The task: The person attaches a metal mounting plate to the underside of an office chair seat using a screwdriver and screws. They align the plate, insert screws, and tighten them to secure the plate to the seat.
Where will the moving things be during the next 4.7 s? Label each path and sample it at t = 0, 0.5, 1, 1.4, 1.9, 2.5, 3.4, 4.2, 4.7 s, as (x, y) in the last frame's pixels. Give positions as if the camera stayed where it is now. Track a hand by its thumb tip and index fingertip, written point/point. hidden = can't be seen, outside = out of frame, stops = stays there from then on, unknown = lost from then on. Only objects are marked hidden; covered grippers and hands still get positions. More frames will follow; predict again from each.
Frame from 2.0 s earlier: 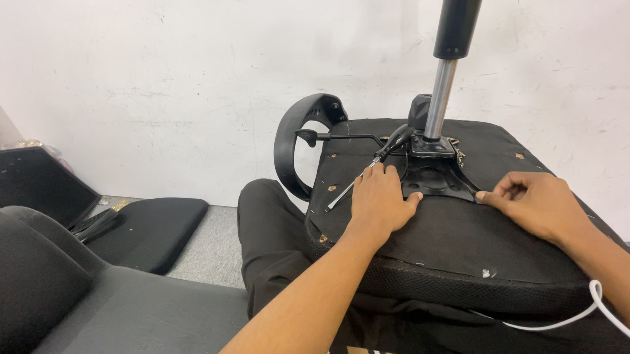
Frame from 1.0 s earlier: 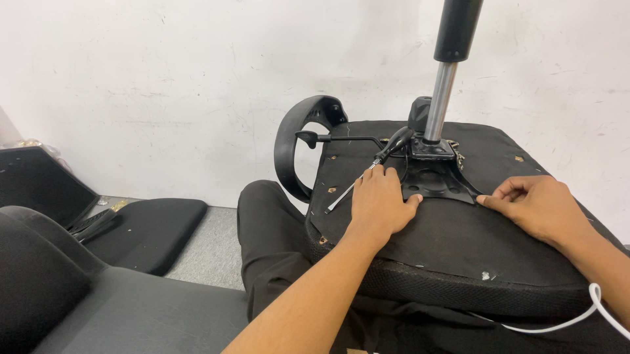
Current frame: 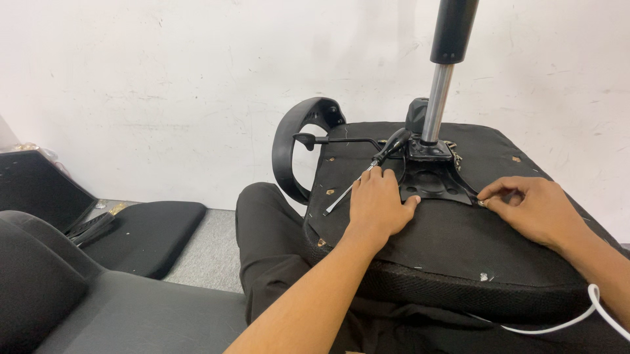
black-handled screwdriver: (379, 158) (381, 158) (386, 127) (482, 148) (504, 130) (503, 130) (510, 127) stops
brass-colored screw: (481, 203) (478, 203) (484, 203) (484, 203) (482, 213) (493, 212) hidden (474, 207) (474, 208)
left hand: (416, 200)/(390, 188) (391, 173)/(368, 163) (383, 151)/(380, 155) (474, 177)/(473, 169) (487, 223)/(481, 215) (492, 217)/(491, 214) (484, 221)/(471, 205) (473, 217)/(471, 198) (473, 217)/(473, 200)
right hand: (488, 204)/(489, 201) (478, 202)/(501, 213) (473, 180)/(484, 180) (501, 117)/(527, 88) (501, 107)/(553, 41) (491, 107)/(523, 30) (514, 104)/(539, 30) (540, 97)/(564, 26) (542, 101)/(556, 32)

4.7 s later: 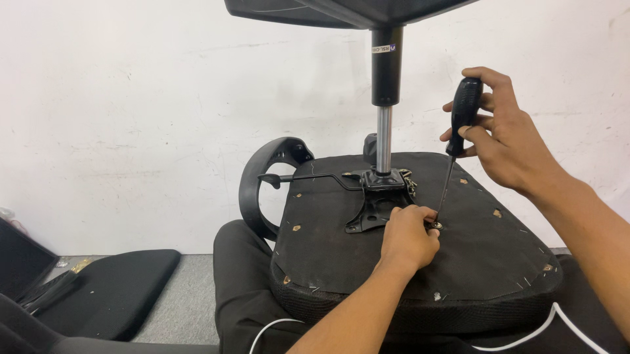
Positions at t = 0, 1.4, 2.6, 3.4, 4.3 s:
left hand: (436, 234)/(435, 217) (440, 239)/(433, 222) (467, 105)/(432, 93) (466, 112)/(441, 87) (470, 117)/(447, 94)
right hand: (470, 129)/(470, 73) (461, 82)/(448, 78) (445, 82)/(431, 71) (457, 86)/(442, 69) (463, 83)/(448, 69)

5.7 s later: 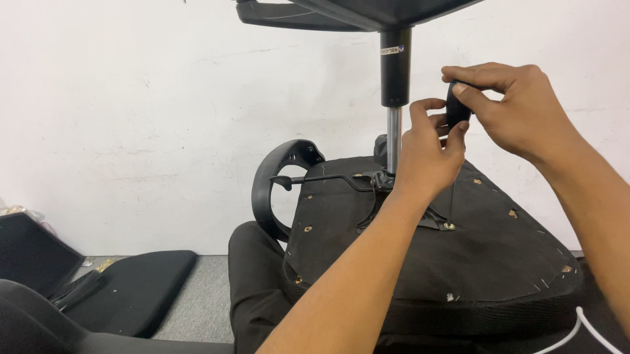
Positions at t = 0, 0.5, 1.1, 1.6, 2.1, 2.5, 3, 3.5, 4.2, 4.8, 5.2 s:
left hand: (467, 121)/(440, 102) (479, 123)/(445, 100) (480, 130)/(440, 102) (481, 126)/(446, 110) (484, 125)/(437, 97) (477, 121)/(446, 100) (469, 123)/(440, 102) (477, 130)/(448, 101) (472, 126)/(452, 116) (472, 129)/(443, 101) (470, 132)/(452, 120)
right hand: (458, 91)/(447, 73) (465, 89)/(454, 76) (455, 91)/(449, 79) (460, 94)/(454, 79) (461, 92)/(454, 77) (467, 89)/(450, 75) (459, 90)/(446, 77) (463, 95)/(456, 82) (443, 98)/(435, 85) (465, 82)/(455, 72) (445, 96)/(441, 82)

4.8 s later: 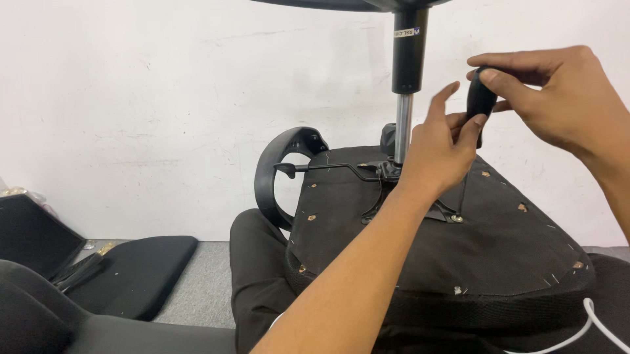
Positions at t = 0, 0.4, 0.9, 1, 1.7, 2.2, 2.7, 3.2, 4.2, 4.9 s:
black-handled screwdriver: (474, 141) (467, 146) (466, 142) (467, 144) stops
left hand: (489, 123)/(459, 93) (486, 127)/(467, 113) (486, 122)/(456, 94) (485, 124)/(455, 90) (490, 112)/(461, 92) (488, 116)/(462, 97) (488, 118)/(464, 97) (491, 119)/(465, 100) (488, 122)/(458, 101) (480, 120)/(450, 92)
right hand: (485, 73)/(475, 62) (463, 87)/(460, 72) (467, 82)/(460, 67) (467, 85)/(461, 69) (464, 89)/(466, 67) (470, 89)/(464, 70) (472, 89)/(461, 74) (465, 97)/(456, 81) (457, 100)/(454, 82) (472, 86)/(455, 72)

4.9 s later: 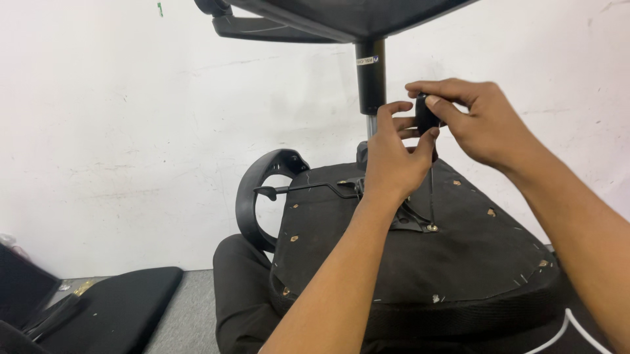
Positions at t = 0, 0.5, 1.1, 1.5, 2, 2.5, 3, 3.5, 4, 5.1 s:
left hand: (439, 131)/(411, 106) (439, 131)/(408, 101) (440, 133)/(414, 111) (434, 130)/(407, 110) (437, 130)/(410, 111) (432, 132)/(408, 110) (441, 132)/(411, 113) (437, 128)/(410, 113) (433, 130)/(405, 115) (440, 118)/(418, 105)
right hand: (427, 101)/(412, 90) (426, 102)/(408, 88) (417, 109)/(408, 93) (417, 108)/(401, 93) (414, 110)/(405, 95) (411, 115)/(402, 94) (413, 119)/(410, 98) (409, 117)/(409, 97) (404, 118)/(400, 101) (416, 105)/(409, 93)

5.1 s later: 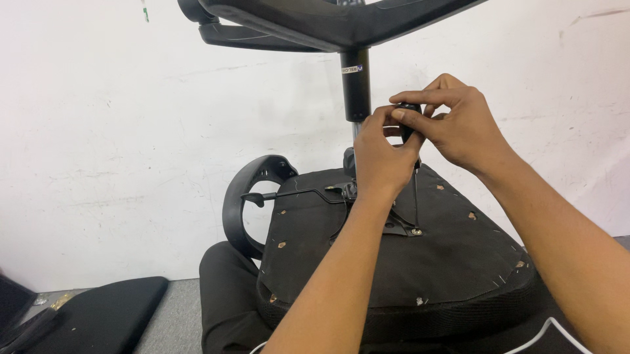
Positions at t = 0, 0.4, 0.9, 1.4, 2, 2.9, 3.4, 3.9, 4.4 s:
left hand: (424, 127)/(403, 114) (428, 129)/(401, 109) (430, 135)/(401, 110) (427, 133)/(403, 115) (433, 149)/(407, 131) (421, 139)/(405, 127) (421, 140)/(397, 122) (419, 144)/(401, 124) (423, 138)/(407, 118)

